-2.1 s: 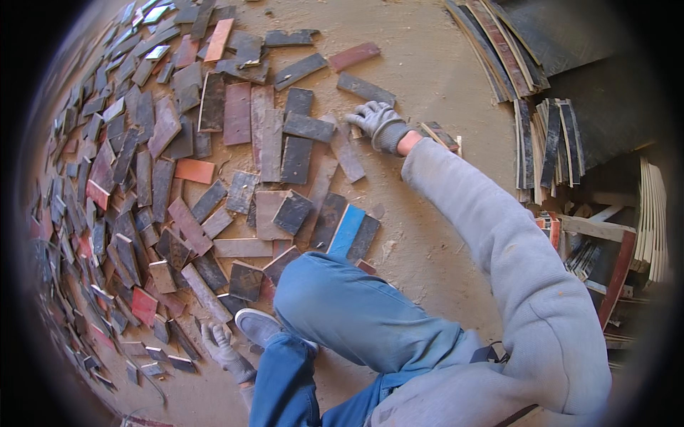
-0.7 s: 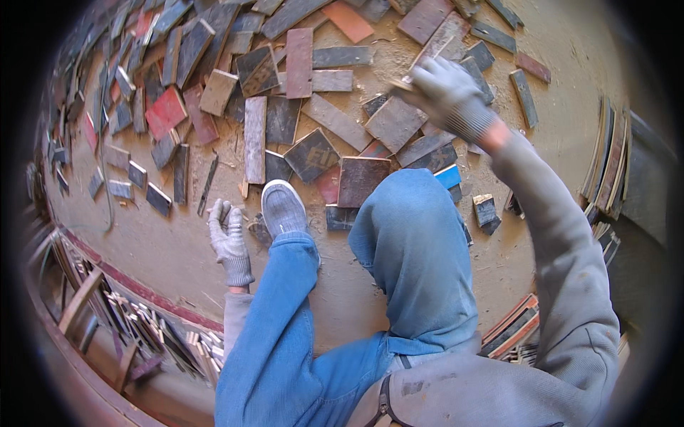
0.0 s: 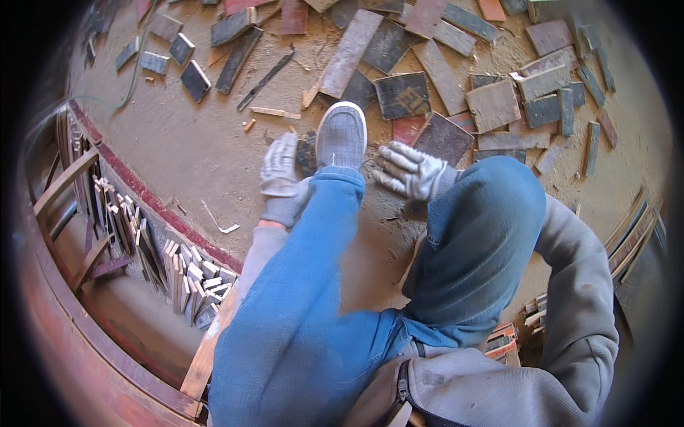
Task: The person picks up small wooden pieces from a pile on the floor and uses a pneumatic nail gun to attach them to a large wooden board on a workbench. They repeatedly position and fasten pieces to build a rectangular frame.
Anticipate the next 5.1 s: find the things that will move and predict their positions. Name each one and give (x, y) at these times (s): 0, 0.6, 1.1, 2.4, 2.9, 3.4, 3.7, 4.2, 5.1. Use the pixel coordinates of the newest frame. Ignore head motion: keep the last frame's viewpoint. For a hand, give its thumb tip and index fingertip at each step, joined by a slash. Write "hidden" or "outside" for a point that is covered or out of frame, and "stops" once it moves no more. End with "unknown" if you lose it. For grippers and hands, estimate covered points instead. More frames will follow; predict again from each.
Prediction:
reddish-brown wood piece: (425, 15) (425, 15) (425, 15) outside (483, 17) hidden hidden hidden hidden
long pale wood piece: (351, 53) (351, 53) (351, 53) (309, 53) (327, 29) (87, 362) (133, 400) (151, 411) hidden
dark brown plywood offcut: (307, 153) (250, 113) (396, 130) (396, 130) (396, 130) hidden hidden hidden hidden
dark plywood offcut with yellow print: (403, 153) (394, 134) (398, 56) (412, 43) (412, 43) hidden hidden hidden hidden
left hand: (313, 172)/(293, 136) (250, 115)/(239, 104) (356, 79)/(317, 43) (308, 74)/(303, 58) (321, 48)/(314, 38) (91, 376)/(83, 335) unknown
right hand: (404, 170)/(387, 155) (418, 151)/(420, 80) (534, 174)/(540, 173) (479, 3)/outside (465, 26)/(467, 25) unknown

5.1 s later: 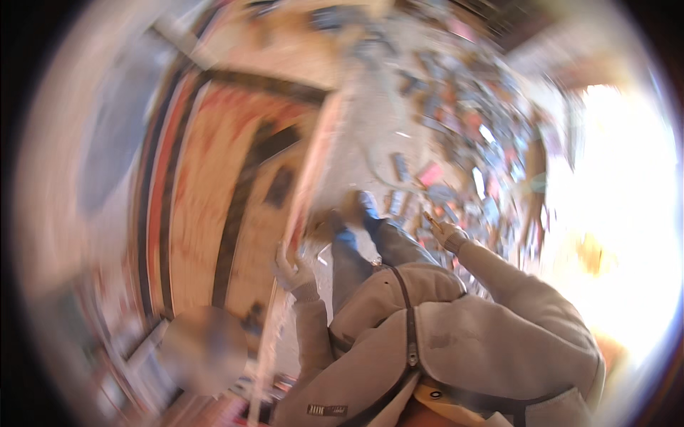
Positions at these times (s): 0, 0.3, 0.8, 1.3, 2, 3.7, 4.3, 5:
short dark grey wood piece: (401, 167) (401, 167) (401, 167) (395, 165) (436, 119) (213, 210) (198, 214) (194, 217)
long dark grey wood piece: hidden (437, 125) (437, 125) (437, 125) hidden (240, 136) (218, 123) (218, 123)
long black plywood strip with yellow lettering: (174, 181) (174, 181) (174, 181) (174, 181) (174, 181) (174, 181) (174, 181) (179, 204)
left hand: (295, 254)/(281, 245) (345, 202)/(342, 194) (409, 177)/(404, 178) (400, 142)/(398, 140) (415, 131)/(411, 129) (233, 213)/(206, 210) (208, 201)/(198, 211) (177, 211)/(185, 218)
right hand: (428, 231)/(432, 230) (450, 276)/(456, 280) (442, 212)/(443, 217) (390, 177)/(398, 173) (424, 120)/(429, 128) (245, 133)/(244, 149) (222, 88)/(211, 83) (223, 85)/(202, 82)

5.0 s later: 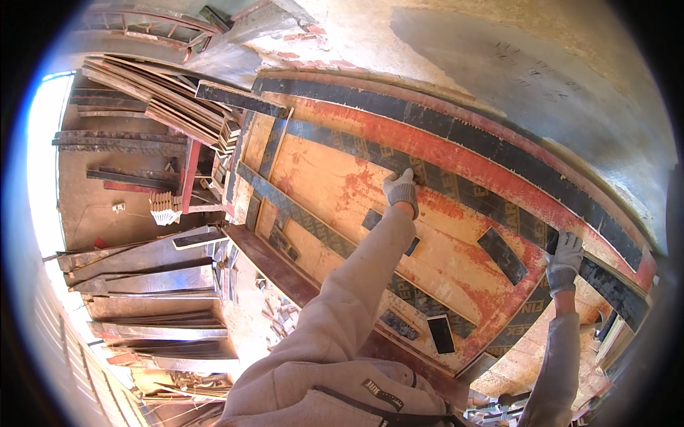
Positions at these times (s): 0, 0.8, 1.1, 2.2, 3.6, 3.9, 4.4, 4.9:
long dark grey wood piece: (502, 255) (502, 255) (502, 255) (502, 255) (549, 243) (550, 245) (550, 239) (550, 239)
long black plywood strip with yellow lettering: (419, 171) (455, 177) (477, 189) stops
left hand: (410, 168)/(402, 172) (428, 173)/(421, 164) (529, 240)/(543, 210) (539, 244)/(559, 228) (540, 252)/(557, 243) (548, 254)/(564, 238) (552, 244)/(556, 227) (556, 242)/(555, 228)
right hand: (548, 259)/(564, 230) (540, 250)/(554, 231) (539, 275)/(562, 279) (537, 271)/(556, 278) (537, 270)/(555, 276) (536, 271)/(555, 279) (543, 351)/(560, 364) (528, 391)/(527, 394)

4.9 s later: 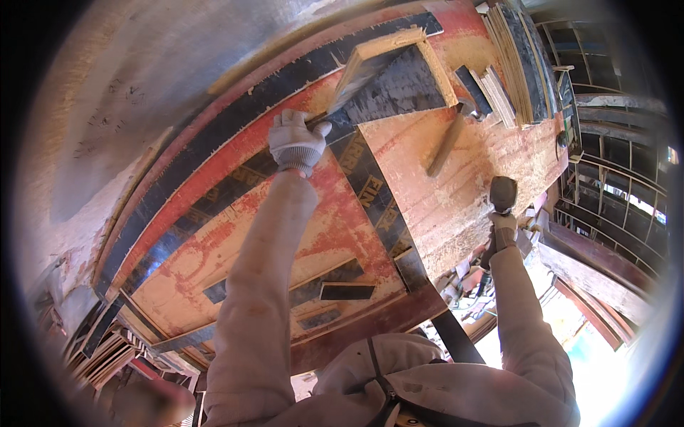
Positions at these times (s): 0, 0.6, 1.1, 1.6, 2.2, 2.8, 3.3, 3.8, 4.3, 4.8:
pneumatic nail gun: (502, 205) (357, 181) (361, 180) (361, 183) (368, 186) (370, 183) (358, 171) (351, 174) (416, 197) (438, 214)
long dark grey wood piece: (324, 125) (330, 124) (333, 124) (332, 123) (305, 141) (304, 141) (295, 144) (293, 146) (292, 157) (309, 147)
left hand: (323, 125)/(307, 120) (324, 119)/(310, 122) (323, 118)/(312, 121) (323, 119)/(312, 119) (282, 174)/(270, 143) (296, 170)/(279, 139) (296, 170)/(280, 141) (295, 169)/(280, 141) (293, 166)/(275, 140) (337, 285)/(337, 270)
right hand: (490, 214)/(492, 216) (374, 190)/(376, 163) (378, 189)/(383, 168) (375, 194)/(381, 171) (375, 198)/(379, 169) (370, 201)/(376, 171) (342, 207)/(343, 208) (335, 206)/(333, 203) (395, 230)/(397, 245) (410, 246)/(418, 262)

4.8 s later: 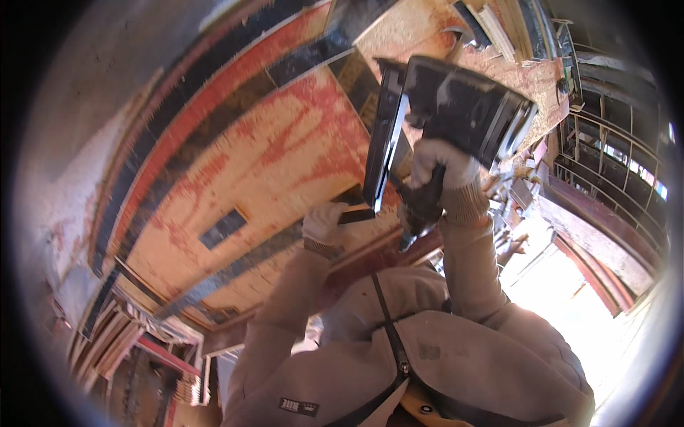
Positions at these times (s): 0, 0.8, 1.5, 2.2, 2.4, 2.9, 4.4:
pneumatic nail gun: (449, 112) (420, 130) (397, 122) (390, 125) (389, 126) (372, 104) (624, 277)
black wood piece with pale edges: (354, 215) (334, 50) (331, 48) stops
worn grey wood piece: (322, 256) (322, 256) (322, 256) (322, 256) (322, 256) (322, 256) (330, 230)
left hand: (340, 218)/(339, 199) (338, 55)/(320, 44) (347, 46)/(322, 27) (345, 47)/(312, 24) (350, 44)/(318, 22) outside (330, 239)/(315, 226)
right hand: (421, 146)/(431, 164) (393, 156)/(398, 173) (365, 137)/(367, 147) (360, 137)/(362, 150) (361, 138)/(362, 153) (335, 124)/(333, 142) (576, 279)/(579, 268)

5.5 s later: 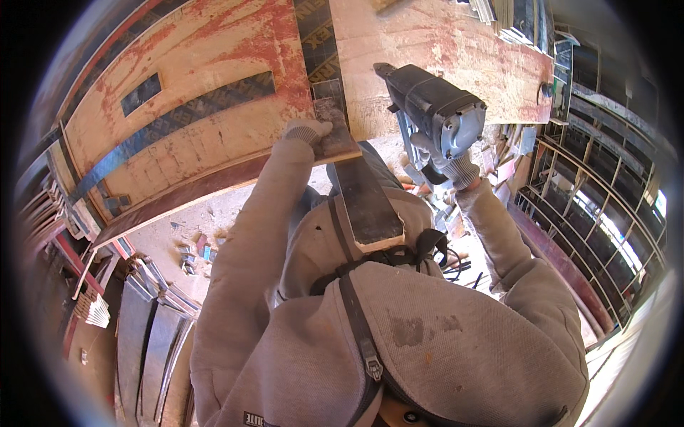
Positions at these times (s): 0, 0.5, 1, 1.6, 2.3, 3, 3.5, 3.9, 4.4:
pneumatic nail gun: (436, 112) (373, 85) (363, 72) (377, 67) (361, 83) (367, 86) (367, 90) (368, 90) (455, 154)
left hand: (329, 126)/(308, 130) (330, 131)/(320, 137) (336, 132)/(323, 136) (324, 169)/(321, 146) (378, 219)/(369, 201) (380, 218)/(370, 199) (380, 218)/(370, 199) (382, 218)/(372, 198) (317, 217)/(297, 186)
right hand: (410, 142)/(410, 136) (379, 115)/(387, 118) (380, 100)/(388, 100) (403, 98)/(420, 92) (401, 115)/(416, 112) (407, 115)/(413, 110) (404, 117)/(407, 114) (411, 124)/(417, 120) (450, 187)/(457, 191)

